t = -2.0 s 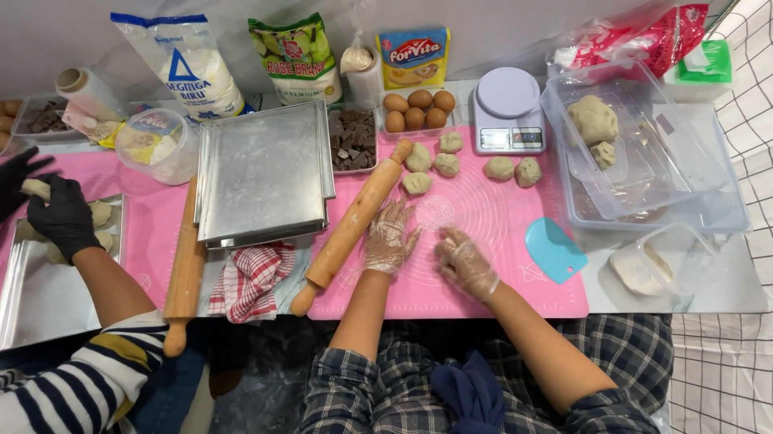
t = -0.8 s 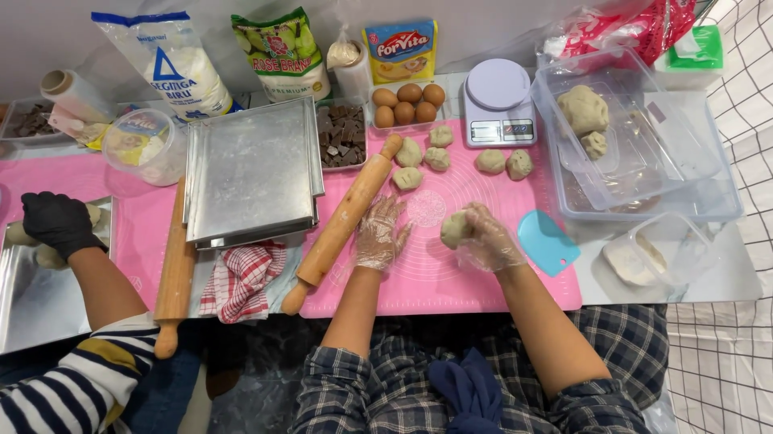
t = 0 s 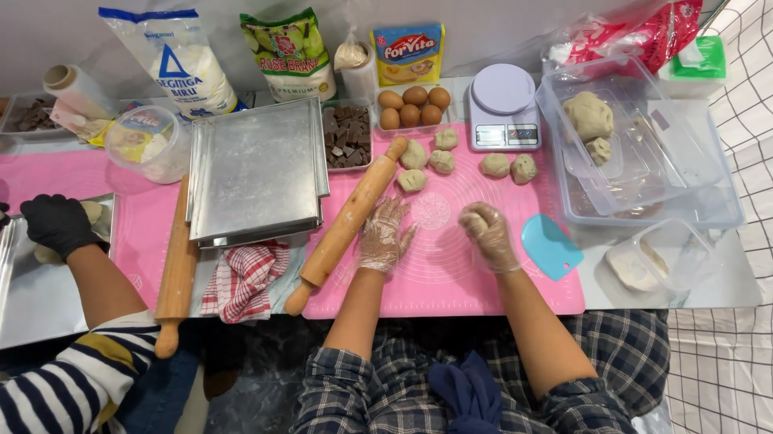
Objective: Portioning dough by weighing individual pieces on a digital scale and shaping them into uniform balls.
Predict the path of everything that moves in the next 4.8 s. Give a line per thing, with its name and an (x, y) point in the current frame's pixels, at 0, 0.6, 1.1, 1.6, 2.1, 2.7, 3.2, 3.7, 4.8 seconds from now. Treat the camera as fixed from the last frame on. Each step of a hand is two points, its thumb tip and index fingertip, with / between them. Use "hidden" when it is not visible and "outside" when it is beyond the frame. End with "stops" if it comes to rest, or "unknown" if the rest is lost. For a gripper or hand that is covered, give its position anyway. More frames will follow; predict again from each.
small dough ball: (476, 223) (488, 231) (474, 218) (480, 229) (455, 236) (450, 234) (460, 241) (456, 242) (457, 230)
right hand: (456, 217)/(461, 217) (476, 226)/(474, 203) (480, 219)/(481, 196) (488, 206)/(481, 209) (455, 219)/(452, 224) (428, 234)/(434, 233) (446, 239)/(442, 224) (439, 248)/(439, 227) (450, 244)/(459, 221)

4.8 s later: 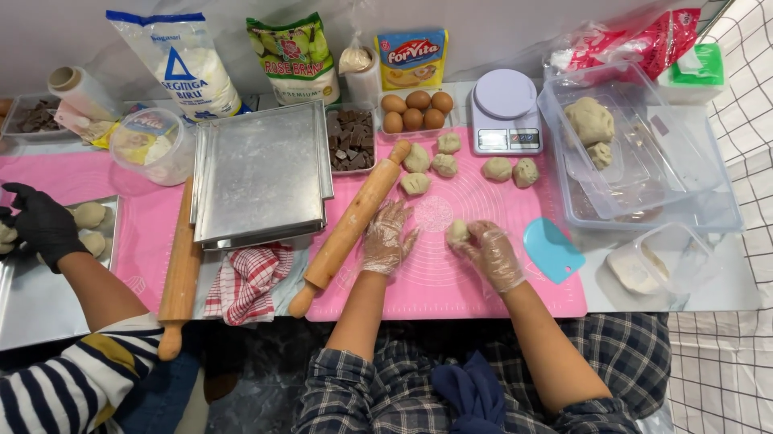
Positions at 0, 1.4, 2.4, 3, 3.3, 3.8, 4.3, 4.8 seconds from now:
small dough ball: (459, 234) (459, 234) (462, 252) (459, 240) stops
right hand: (452, 248)/(462, 225) (468, 230)/(464, 212) (445, 252)/(449, 238) (453, 254)/(453, 221) (451, 234)/(450, 233) (452, 233)/(455, 230) (448, 237)/(448, 242) (449, 247)/(452, 230)

